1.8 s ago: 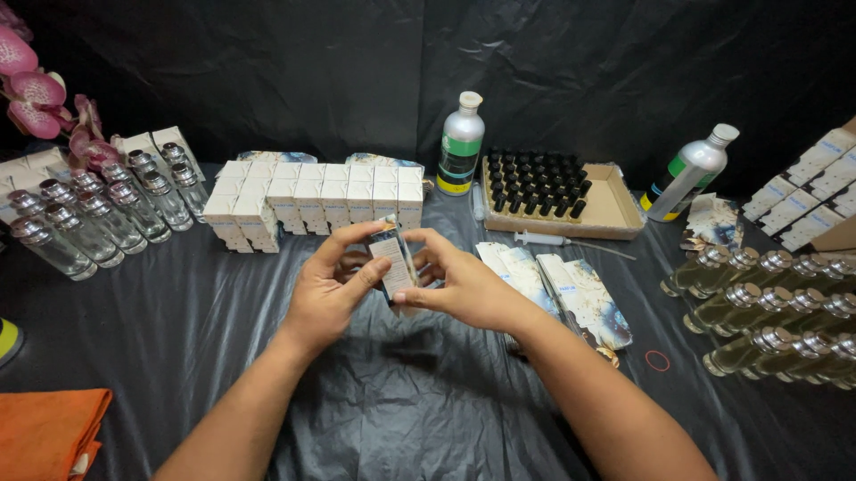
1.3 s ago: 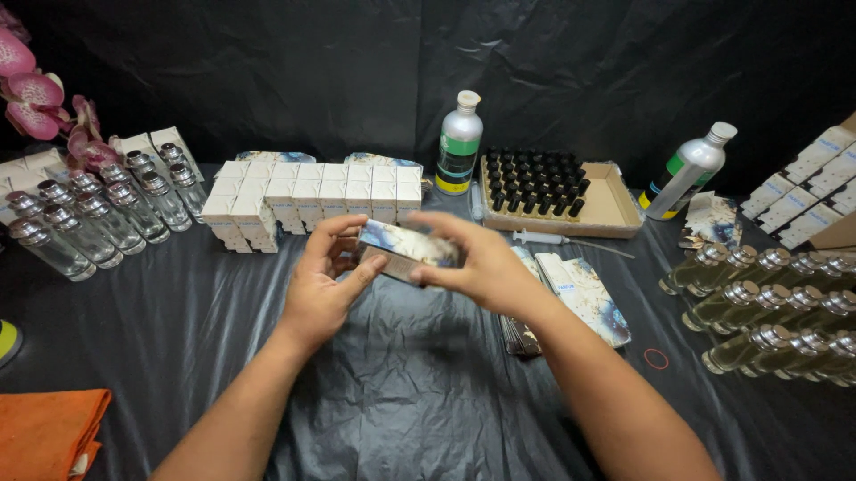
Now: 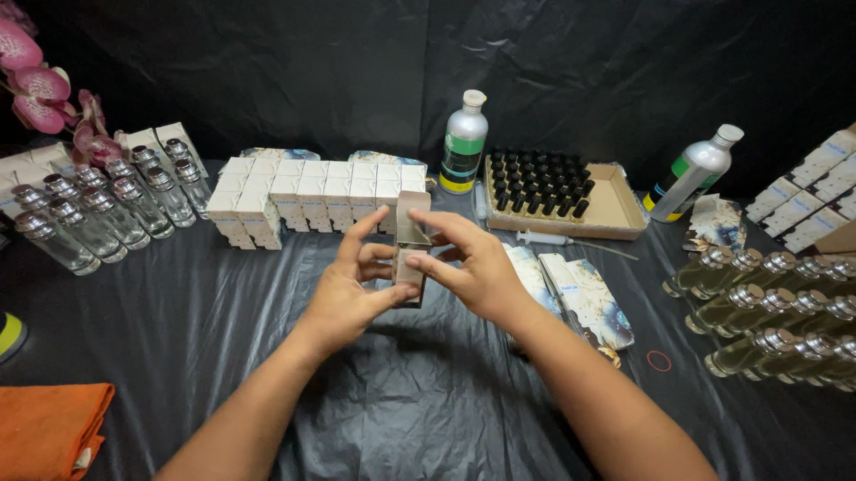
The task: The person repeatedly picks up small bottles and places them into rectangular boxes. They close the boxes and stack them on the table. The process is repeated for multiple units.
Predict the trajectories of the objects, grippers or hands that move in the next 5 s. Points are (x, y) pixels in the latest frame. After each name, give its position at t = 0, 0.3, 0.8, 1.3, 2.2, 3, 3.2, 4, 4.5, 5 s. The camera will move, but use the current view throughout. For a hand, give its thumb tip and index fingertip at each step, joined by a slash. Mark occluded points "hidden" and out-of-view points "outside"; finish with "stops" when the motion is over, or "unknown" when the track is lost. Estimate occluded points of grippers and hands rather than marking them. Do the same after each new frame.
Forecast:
printed perfume box: (411, 265) (413, 275) (416, 282) (420, 288) (429, 295) (429, 297) (425, 296) (411, 284) (411, 274) (413, 273)
left hand: (416, 293)/(384, 213) (410, 282)/(398, 219) (410, 289)/(404, 229) (416, 294)/(418, 250) (426, 305)/(427, 260) (426, 306)/(427, 260) (422, 303)/(424, 257) (412, 299)/(415, 242) (408, 290)/(385, 217) (408, 286)/(400, 241)
right hand: (408, 261)/(412, 214) (409, 266)/(412, 239) (412, 272)/(427, 243) (432, 221)/(421, 203) (427, 237)/(428, 227) (431, 230)/(427, 221) (433, 228)/(425, 217) (411, 269)/(414, 203) (424, 247)/(423, 198) (505, 195)/(511, 158)

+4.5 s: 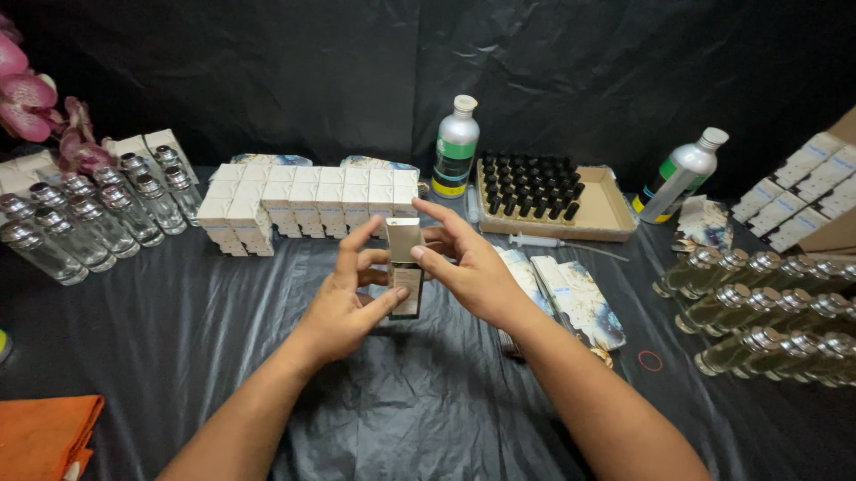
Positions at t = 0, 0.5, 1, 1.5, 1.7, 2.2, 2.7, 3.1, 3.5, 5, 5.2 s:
printed perfume box: (404, 278) (407, 276) (415, 273) (412, 274) (409, 274) (405, 282) (391, 271) (388, 267) (390, 273) stops
small black-capped perfume bottle: hidden hidden (581, 186) (586, 179) (576, 147) (409, 240) hidden hidden hidden hidden hidden
left hand: (401, 294)/(377, 221) (401, 290)/(393, 245) (408, 294)/(405, 252) (407, 292)/(403, 252) (408, 286)/(398, 244) (403, 290)/(399, 249) (393, 277)/(382, 237) (391, 275)/(376, 234) (389, 275)/(369, 217) (392, 278)/(369, 235) (391, 280)/(370, 229)
right hand: (416, 251)/(415, 202) (496, 198)/(502, 161) (582, 187)/(581, 179) (586, 175)/(589, 170) (592, 132)/(600, 117) (420, 218)/(423, 198) (391, 236)/(404, 201) (396, 244)/(406, 200) (388, 256)/(389, 227) (403, 238)/(393, 233) (394, 250)/(385, 241)

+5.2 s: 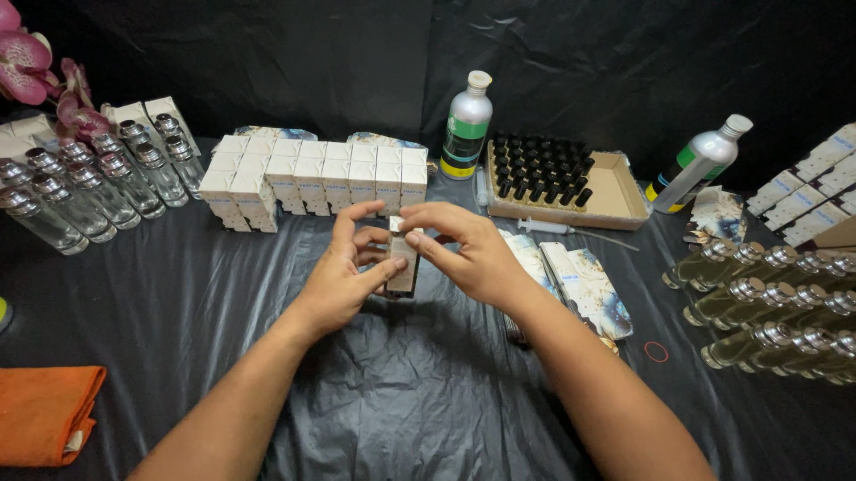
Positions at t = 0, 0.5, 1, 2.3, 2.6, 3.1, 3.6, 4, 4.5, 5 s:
printed perfume box: (403, 262) (391, 237) (379, 279) (281, 202) stops
left hand: (401, 262)/(380, 209) (391, 244)/(367, 192) (370, 287)/(375, 241) (291, 225)/(274, 182) (289, 223)/(274, 180) (317, 230)/(302, 200) (322, 241)/(305, 223) stops
right hand: (407, 231)/(397, 221) (376, 266)/(406, 230) (402, 287)/(365, 270) (395, 282)/(385, 247) (394, 286)/(385, 250) stops

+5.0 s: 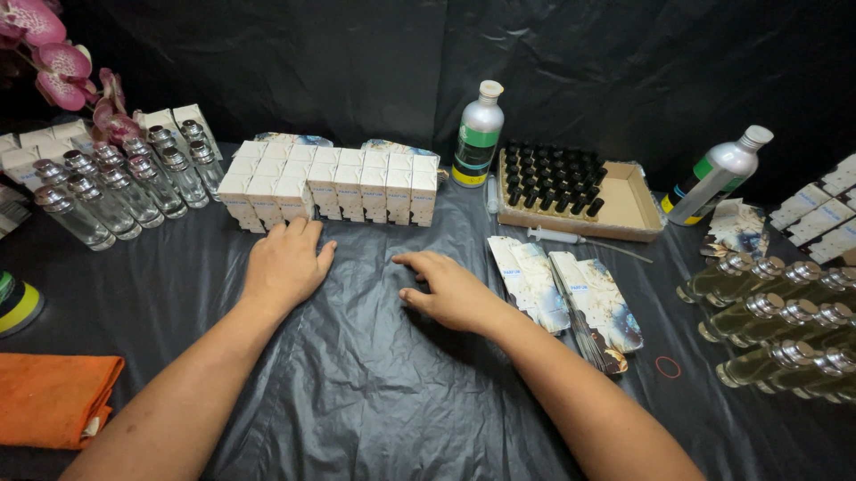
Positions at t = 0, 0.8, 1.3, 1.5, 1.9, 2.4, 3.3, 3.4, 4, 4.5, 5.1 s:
printed perfume box: (527, 283) (527, 283) (532, 292) (531, 286) (525, 279) (488, 223) (423, 227) (417, 229) (421, 211) (410, 202) (423, 212)
left hand: (335, 244)/(316, 228) (338, 245)/(321, 232) (417, 266)/(409, 253) (426, 282)/(422, 271) (422, 287)/(423, 278) (434, 287)/(440, 269) (441, 294)/(428, 236) (437, 285)/(434, 246) (425, 269)/(427, 268) (425, 262)/(426, 265) (435, 276)/(434, 279)
right hand: (403, 292)/(395, 260) (456, 240)/(449, 214) (516, 263)/(519, 239) (518, 265)/(519, 244) (520, 248)/(522, 239) (500, 213)/(499, 199) (429, 226)/(444, 194) (424, 222)/(443, 189) (420, 229)/(443, 185) (411, 244)/(416, 230) (430, 214)/(434, 205)

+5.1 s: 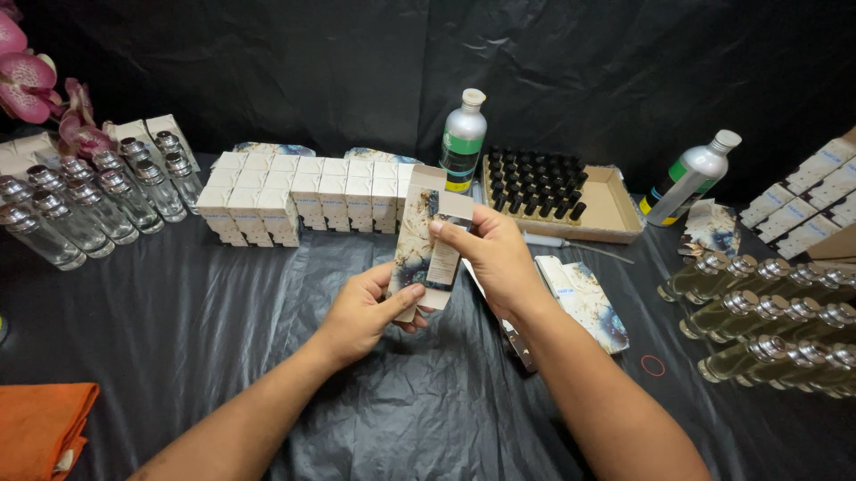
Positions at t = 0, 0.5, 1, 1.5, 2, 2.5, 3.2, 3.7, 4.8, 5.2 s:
printed perfume box: (429, 246) (426, 243) (411, 231) (429, 248) (414, 234) (423, 226) (390, 266) (404, 277) (418, 309) (419, 308)
left hand: (425, 287)/(424, 289) (422, 284)/(420, 287) (412, 271)/(410, 275) (425, 289)/(424, 290) (416, 276)/(414, 278) (407, 275)/(397, 253) (365, 245)/(368, 241) (366, 245)/(375, 221) (416, 304)/(420, 263) (415, 304)/(419, 261)
right hand: (418, 226)/(422, 217) (417, 229)/(418, 223) (397, 267)/(402, 259) (418, 226)/(423, 219) (402, 273)/(407, 265) (440, 205)/(442, 201) (397, 305)/(378, 240) (404, 297)/(396, 246) (421, 233)/(413, 226) (422, 234)/(418, 224)

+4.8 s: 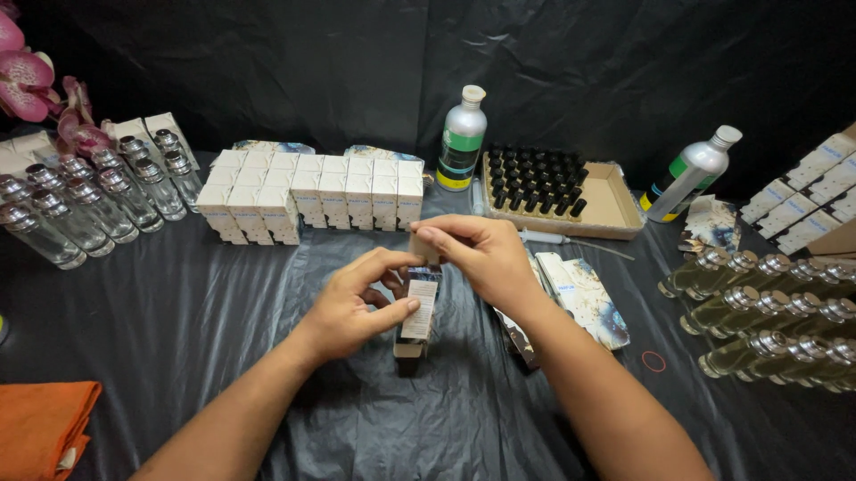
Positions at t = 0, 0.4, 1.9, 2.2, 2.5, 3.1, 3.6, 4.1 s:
printed perfume box: (417, 306) (418, 304) (408, 288) (403, 286) (392, 263) (408, 243) (410, 267) (403, 272)
left hand: (415, 301)/(419, 259) (414, 301)/(418, 257) (400, 288)/(387, 240) (395, 281)/(378, 237) (380, 261)/(367, 214) (374, 265)/(356, 222) (411, 295)/(399, 228) (403, 283)/(392, 222)
right hand: (420, 230)/(412, 222) (421, 231)/(417, 220) (421, 231)/(403, 223) (412, 244)/(397, 240) (392, 287)/(400, 210) (418, 256)/(434, 176) (399, 273)/(423, 184) (401, 265)/(405, 242)

